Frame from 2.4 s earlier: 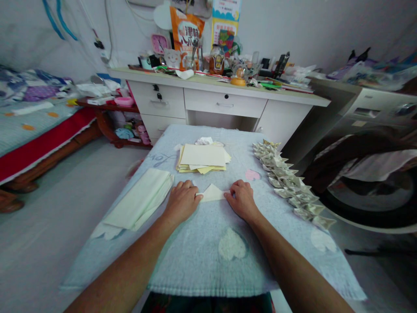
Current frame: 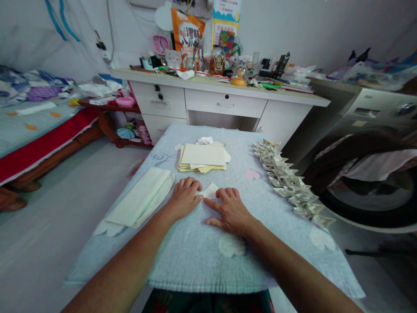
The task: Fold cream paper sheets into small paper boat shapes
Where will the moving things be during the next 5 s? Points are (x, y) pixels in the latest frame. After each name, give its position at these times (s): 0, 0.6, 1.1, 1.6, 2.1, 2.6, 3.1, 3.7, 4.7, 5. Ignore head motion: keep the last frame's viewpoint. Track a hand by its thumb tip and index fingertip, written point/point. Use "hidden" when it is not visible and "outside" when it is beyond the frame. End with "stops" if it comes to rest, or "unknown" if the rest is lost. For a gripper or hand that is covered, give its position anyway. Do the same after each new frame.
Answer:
left hand: (201, 196)/(201, 191) (200, 197)/(203, 191) (200, 196)/(203, 191) (198, 197)/(201, 190) (200, 195)/(200, 187) (200, 199)/(206, 191) (209, 203)/(212, 195) (209, 196)/(213, 187) (214, 197)/(212, 182) (214, 200)/(213, 181)
right hand: (205, 225)/(204, 200) (230, 217)/(226, 198) (236, 201)/(236, 200) (211, 199)/(212, 198) (209, 197)/(212, 197) (225, 195)/(231, 186) (222, 200)/(221, 191) (220, 191)/(225, 175) (215, 194)/(215, 193) (215, 196)/(214, 192)

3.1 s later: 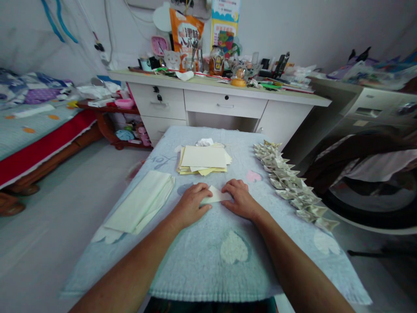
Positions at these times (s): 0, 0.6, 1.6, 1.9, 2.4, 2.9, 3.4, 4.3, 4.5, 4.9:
left hand: (210, 206)/(213, 198) (210, 200)/(214, 190) (215, 201)/(213, 185) (215, 203)/(214, 184) (213, 201)/(211, 183) (214, 205)/(216, 186) (211, 198)/(211, 182) (210, 200)/(213, 190) (209, 198)/(213, 190) (211, 202)/(212, 181)
right hand: (223, 203)/(222, 193) (221, 195)/(226, 177) (216, 198)/(216, 196) (216, 199)/(215, 196) (218, 198)/(218, 194) (223, 196)/(221, 193) (219, 199)/(218, 195) (221, 203)/(218, 196) (224, 202)/(219, 188) (219, 194)/(222, 196)

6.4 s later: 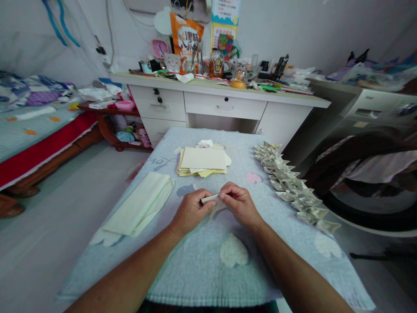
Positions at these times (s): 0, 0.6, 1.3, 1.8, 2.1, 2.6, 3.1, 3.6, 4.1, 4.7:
folded cream paper sheet: (214, 202) (216, 203) (211, 197) (211, 192) (209, 190) (210, 190) (208, 190) stops
left hand: (214, 203)/(212, 205) (213, 199)/(211, 202) (206, 190)/(206, 195) (213, 199)/(203, 182) (208, 198)/(209, 198) (209, 198)/(213, 197) (211, 199)/(210, 193) (208, 197)/(206, 192) stops
right hand: (220, 196)/(221, 200) (222, 193)/(221, 198) (220, 197)/(221, 192) (219, 194)/(222, 185) (217, 199)/(211, 190) (219, 202)/(210, 201) (221, 200)/(214, 199) (213, 202)/(216, 206) stops

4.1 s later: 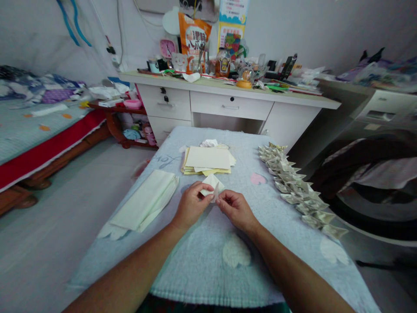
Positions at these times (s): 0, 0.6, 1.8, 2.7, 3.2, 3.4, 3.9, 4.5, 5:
right hand: (216, 201)/(219, 207) (215, 201)/(219, 207) (215, 201)/(218, 206) (214, 203)/(215, 208) (220, 195)/(222, 187) (218, 198)/(220, 191) (220, 197)/(220, 192) (219, 200)/(219, 190) (224, 194)/(222, 187)

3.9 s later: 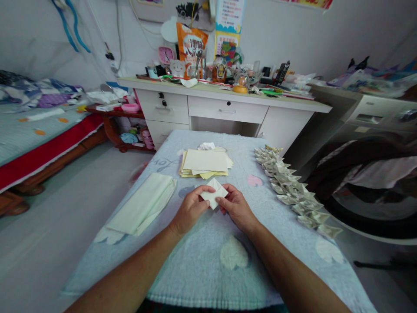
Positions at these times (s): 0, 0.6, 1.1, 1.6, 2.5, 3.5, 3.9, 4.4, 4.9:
folded cream paper sheet: (214, 193) (215, 193) (217, 192) (212, 196) (210, 210) (210, 209) (210, 210) (210, 211) (213, 211)
left hand: (212, 202)/(214, 193) (212, 199)/(213, 195) (211, 203)/(217, 194) (208, 193)/(209, 194) (212, 201)/(211, 197) (212, 201)/(210, 199) (211, 201)/(210, 198) (210, 200)/(211, 198) (212, 203)/(212, 201)
right hand: (217, 199)/(218, 194) (216, 201)/(217, 192) (221, 196)/(219, 189) (220, 199)/(221, 185) (211, 208)/(217, 203) (215, 203)/(216, 205) (216, 203)/(218, 205) (217, 203)/(214, 203) (219, 201)/(219, 202)

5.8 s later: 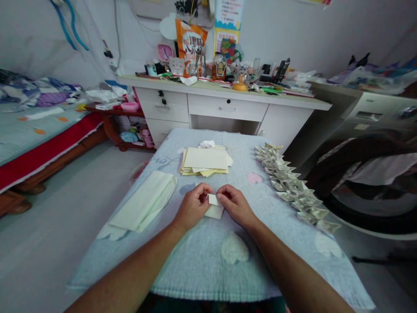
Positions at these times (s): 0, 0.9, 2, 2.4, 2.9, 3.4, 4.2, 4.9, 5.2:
folded cream paper sheet: (214, 206) (214, 203) (218, 210) (218, 211) (217, 211) (217, 213) (217, 209) (217, 197) (215, 204)
left hand: (210, 200)/(212, 195) (214, 193)/(214, 193) (215, 198)/(216, 206) (217, 200)/(215, 203) (219, 203)/(215, 203) (219, 204)/(215, 205) (215, 197)/(213, 204) (209, 200)/(214, 202) (205, 211)/(215, 211)
right hand: (218, 196)/(218, 198) (217, 196)/(221, 200) (220, 194)/(221, 199) (220, 195)/(221, 201) (219, 196)/(219, 202) (219, 198)/(220, 204) (220, 197)/(222, 201) (227, 201)/(221, 199) (230, 207)/(220, 207)

